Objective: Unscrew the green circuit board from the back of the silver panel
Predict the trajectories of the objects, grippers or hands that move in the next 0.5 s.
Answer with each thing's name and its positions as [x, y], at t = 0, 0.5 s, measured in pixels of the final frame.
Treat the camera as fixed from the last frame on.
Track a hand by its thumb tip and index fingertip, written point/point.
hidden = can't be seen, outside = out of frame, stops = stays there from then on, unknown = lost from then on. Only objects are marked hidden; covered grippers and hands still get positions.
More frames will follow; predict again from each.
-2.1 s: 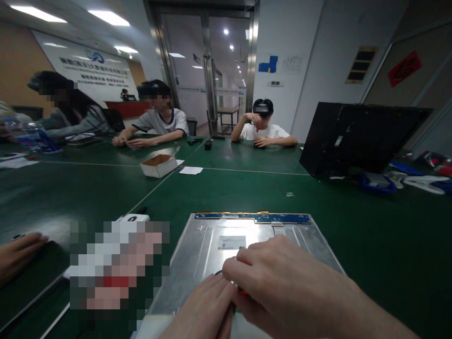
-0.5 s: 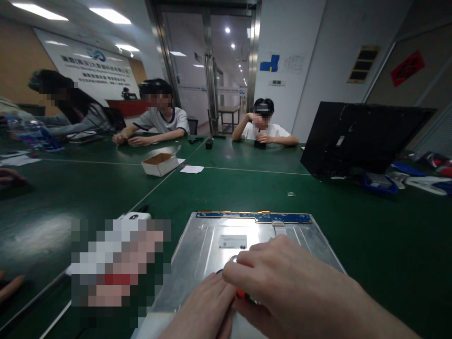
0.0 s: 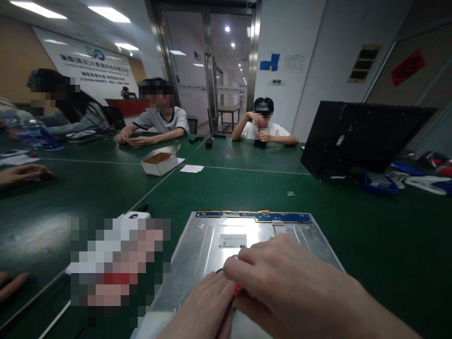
left hand: [230, 310]/[250, 289] [229, 311]/[245, 298]

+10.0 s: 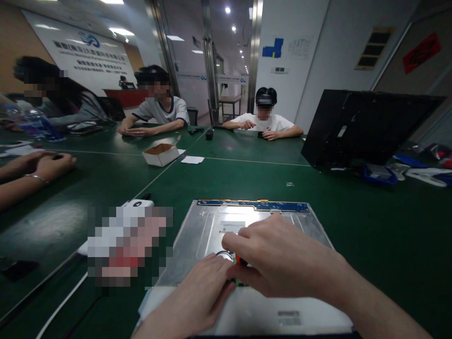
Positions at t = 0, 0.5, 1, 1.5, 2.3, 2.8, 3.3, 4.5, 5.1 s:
orange and black screwdriver: [239, 260] [240, 260] [238, 259] [240, 259] [241, 259] [241, 262] [240, 260] [252, 247] [288, 206]
left hand: [230, 284]/[239, 282] [229, 285]/[240, 282] [231, 285]/[239, 283] [230, 285]/[237, 284] [231, 286]/[237, 285] [230, 285]/[238, 283] [230, 286]/[239, 283] [230, 291]/[236, 281] [222, 251]/[226, 253]
right hand: [234, 270]/[238, 260] [234, 270]/[238, 259] [236, 268]/[238, 261] [238, 269]/[238, 262] [234, 269]/[240, 259] [241, 269]/[237, 265] [240, 268]/[238, 264] [247, 256]/[249, 251] [290, 212]/[287, 207]

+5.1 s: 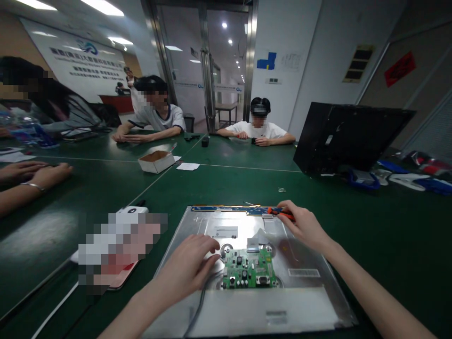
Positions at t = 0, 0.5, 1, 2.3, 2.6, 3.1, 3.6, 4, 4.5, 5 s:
orange and black screwdriver: [278, 211] [279, 223] [283, 218] [287, 219] [294, 212] [288, 207] [285, 224] [282, 224] stops
left hand: [215, 255]/[219, 258] [232, 238]/[232, 240] [251, 237]/[250, 237] [269, 250]/[270, 250] [269, 252]/[270, 251] [267, 250]/[271, 250] stops
right hand: [279, 217]/[277, 212] [281, 227]/[277, 220] [285, 222]/[281, 216] [286, 221]/[287, 211] [292, 213]/[301, 205] [289, 212]/[301, 187] [287, 227]/[294, 204] [283, 229]/[288, 207] stops

